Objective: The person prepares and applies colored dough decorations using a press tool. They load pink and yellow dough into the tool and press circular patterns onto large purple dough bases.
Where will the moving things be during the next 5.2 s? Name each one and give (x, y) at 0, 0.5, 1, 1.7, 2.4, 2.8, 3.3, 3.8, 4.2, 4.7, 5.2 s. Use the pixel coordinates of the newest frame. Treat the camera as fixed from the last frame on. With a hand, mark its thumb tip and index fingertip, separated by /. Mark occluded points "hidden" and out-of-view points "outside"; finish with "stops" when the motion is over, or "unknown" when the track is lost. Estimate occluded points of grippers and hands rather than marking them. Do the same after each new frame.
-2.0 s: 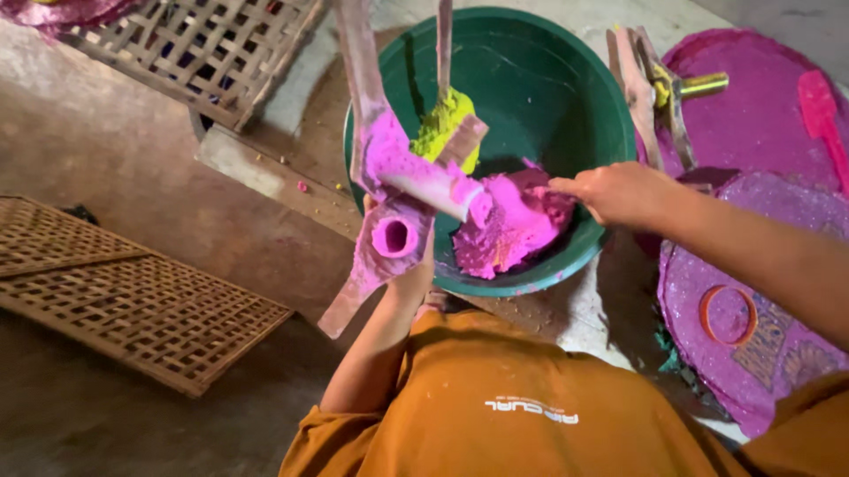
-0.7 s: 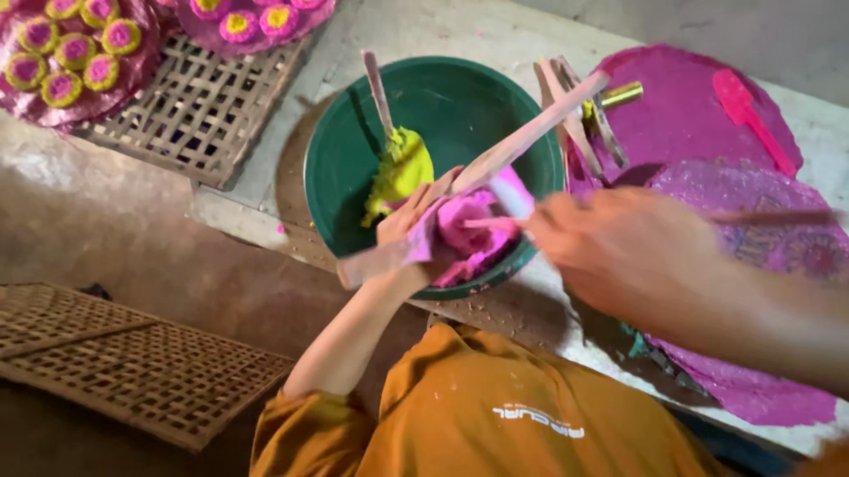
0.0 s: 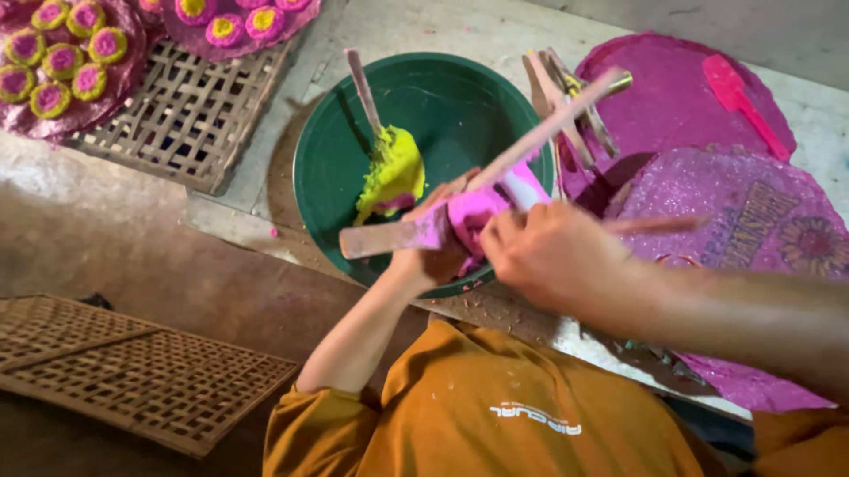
wooden press half with brass barrel: (444, 225) (444, 228) (414, 222) (394, 185) (373, 153) (511, 237) (743, 399) (803, 474) outside (823, 377) (801, 392)
wooden press half with white plunger: (507, 170) (497, 160) (458, 144) (422, 97) (389, 92) (635, 193) outside outside outside outside outside
wooden spatula with pink dough: (617, 227) (617, 246) (622, 211) (493, 225) (513, 242) (521, 255) (530, 272) (541, 291) stops
left hand: (481, 232)/(482, 194) (474, 228)/(471, 177) (445, 210)/(431, 148) (427, 159)/(400, 121) (395, 148)/(376, 117) (523, 274)/(545, 255) (744, 436)/(795, 398) outside outside outside (824, 419)/(820, 390)
right hand: (528, 243)/(516, 225) (522, 250)/(515, 227) (578, 233)/(555, 206) (490, 246)/(472, 203) (512, 263)/(498, 230) (637, 259)/(642, 180) outside outside outside outside outside

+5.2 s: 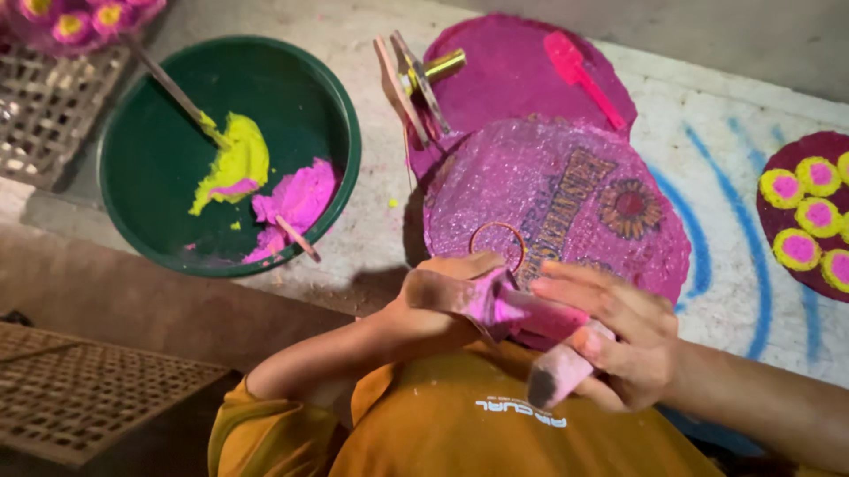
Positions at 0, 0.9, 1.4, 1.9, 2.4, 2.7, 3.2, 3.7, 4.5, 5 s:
wooden press half with brass barrel: (483, 302) (590, 194) (497, 252) (475, 213) (482, 209) (462, 197) (531, 219) (660, 212) (689, 262) (676, 250)
wooden press half with white plunger: (573, 347) (682, 203) (574, 231) (525, 187) (530, 189) (503, 177) (591, 210) (746, 228) (752, 297) (743, 276)
orange plastic ring: (496, 248) (472, 238) (448, 209) (448, 209) (448, 209) (448, 209) (448, 209) (477, 227) (520, 188) (503, 219)
left hand: (495, 325)/(503, 299) (459, 219)/(453, 204) (432, 157)/(468, 115) (403, 114)/(419, 102) (420, 119)/(437, 111) (389, 93)/(415, 93) (458, 150)/(488, 129) (473, 265)/(483, 187) (471, 178)/(468, 153) (490, 245)/(492, 237)
right hand: (551, 371)/(575, 318) (680, 272)/(605, 250) (641, 273)/(592, 308) (588, 213)/(562, 268) (572, 214)/(569, 264) (545, 207)/(539, 252) (646, 223)/(611, 270) (766, 278)/(664, 247) (766, 350)/(660, 307) (758, 331)/(650, 299)

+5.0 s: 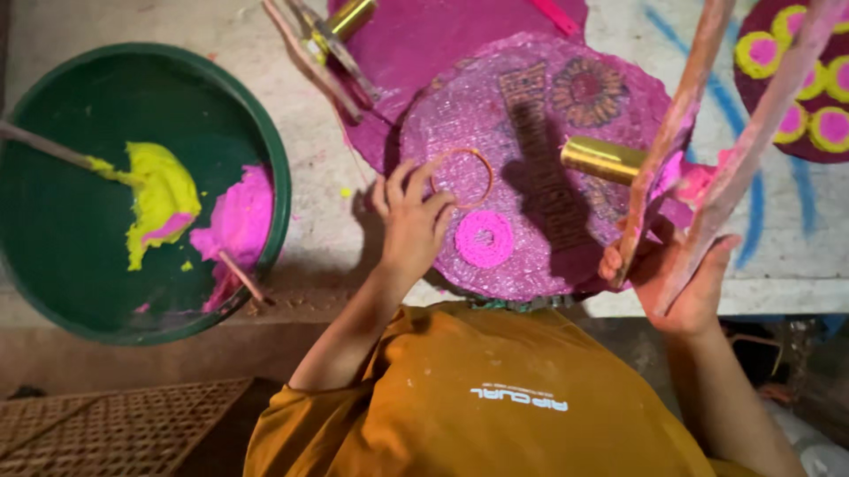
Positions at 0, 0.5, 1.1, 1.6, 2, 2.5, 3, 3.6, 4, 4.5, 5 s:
wooden press half with brass barrel: (650, 170) (480, 206) (461, 180) (436, 178) (465, 159) (497, 121) (614, 140) (690, 177) (509, 149) (460, 111) (488, 84)
wooden press half with white plunger: (727, 183) (527, 169) (491, 144) (461, 150) (498, 130) (542, 110) (667, 142) (750, 182) (544, 121) (486, 78) (521, 59)
orange plastic ring: (460, 178) (455, 185) (448, 196) (448, 196) (448, 196) (454, 191) (457, 186) (480, 106) (477, 113) (473, 121) (473, 121)
left hand: (453, 211)/(453, 203) (352, 91)/(415, 81) (360, 93)/(387, 98) (334, 83)/(362, 95) (370, 62)/(403, 65) (425, 153)/(428, 127) (460, 219)/(461, 129) (464, 139)/(473, 128) (467, 31)/(480, 17) (375, 0)/(390, 27) outside/(445, 6)
right hand: (748, 244)/(632, 227) (575, 180)/(557, 237) (528, 157)/(562, 217) (506, 169)/(527, 214) (542, 150)/(561, 191) (577, 149)/(565, 180) (686, 206)/(611, 212) (741, 247)/(662, 232) (594, 137)/(572, 186) (521, 90)/(546, 135) (560, 79)/(569, 109)

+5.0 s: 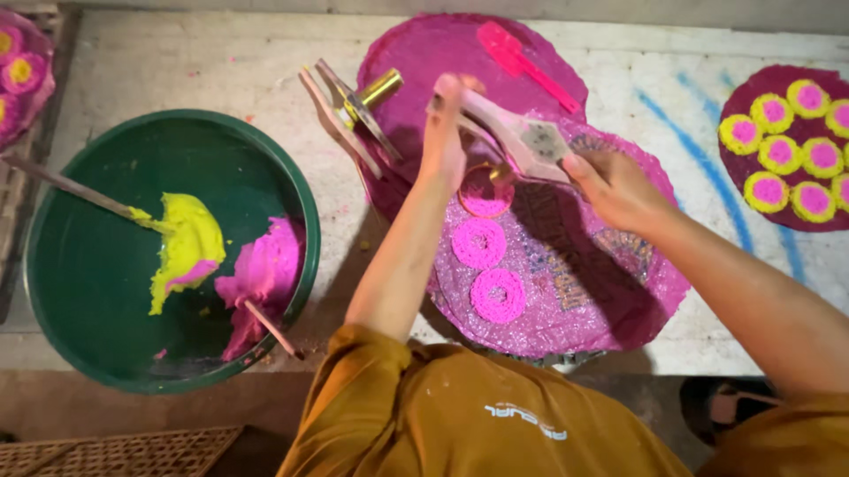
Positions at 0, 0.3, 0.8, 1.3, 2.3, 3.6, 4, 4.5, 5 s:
wooden press half with brass barrel: (504, 162) (524, 129) (659, 191) (635, 303) (328, 332) outside outside (76, 321) (3, 331)
wooden press half with white plunger: (533, 142) (560, 119) (697, 185) (657, 259) (305, 268) outside (97, 349) (130, 256) (39, 230)
wooden spatula with pink dough: (272, 329) (272, 329) (272, 329) (272, 329) (272, 329) (272, 329) (272, 329) (281, 291) (156, 317)
left hand: (450, 90)/(467, 97) (478, 145)/(486, 140) (483, 212)/(495, 189) (641, 445)/(684, 397) outside outside outside/(22, 415) (110, 353)/(108, 340) (34, 318)/(1, 262)
right hand: (570, 160)/(576, 183) (597, 148)/(589, 175) (715, 254)/(642, 245) (666, 331)/(623, 395) (359, 362)/(332, 440) outside (147, 317)/(116, 321) (284, 315)/(298, 295) (180, 341)/(185, 309)

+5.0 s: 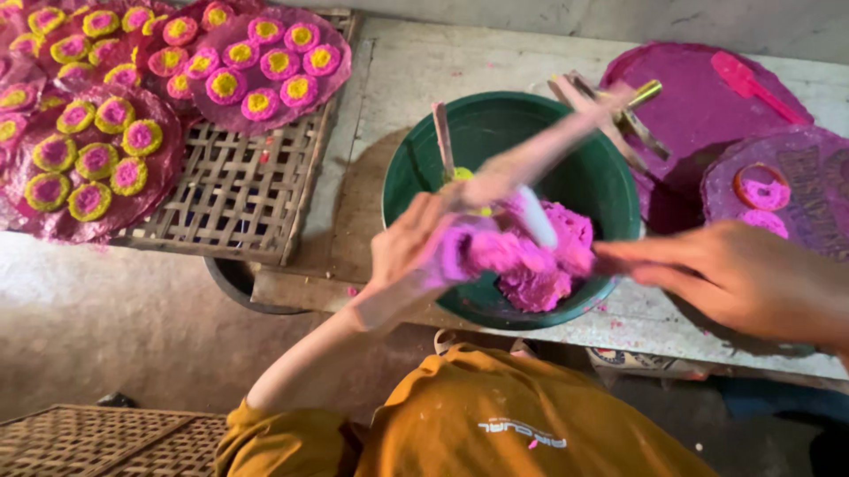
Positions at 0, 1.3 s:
wooden press half with brass barrel: (444, 258) (435, 213)
wooden press half with white plunger: (511, 179) (479, 143)
wooden spatula with pink dough: (610, 261) (557, 258)
left hand: (467, 252)/(467, 201) (461, 205)/(440, 141)
right hand: (640, 283)/(606, 262) (555, 273)/(547, 251)

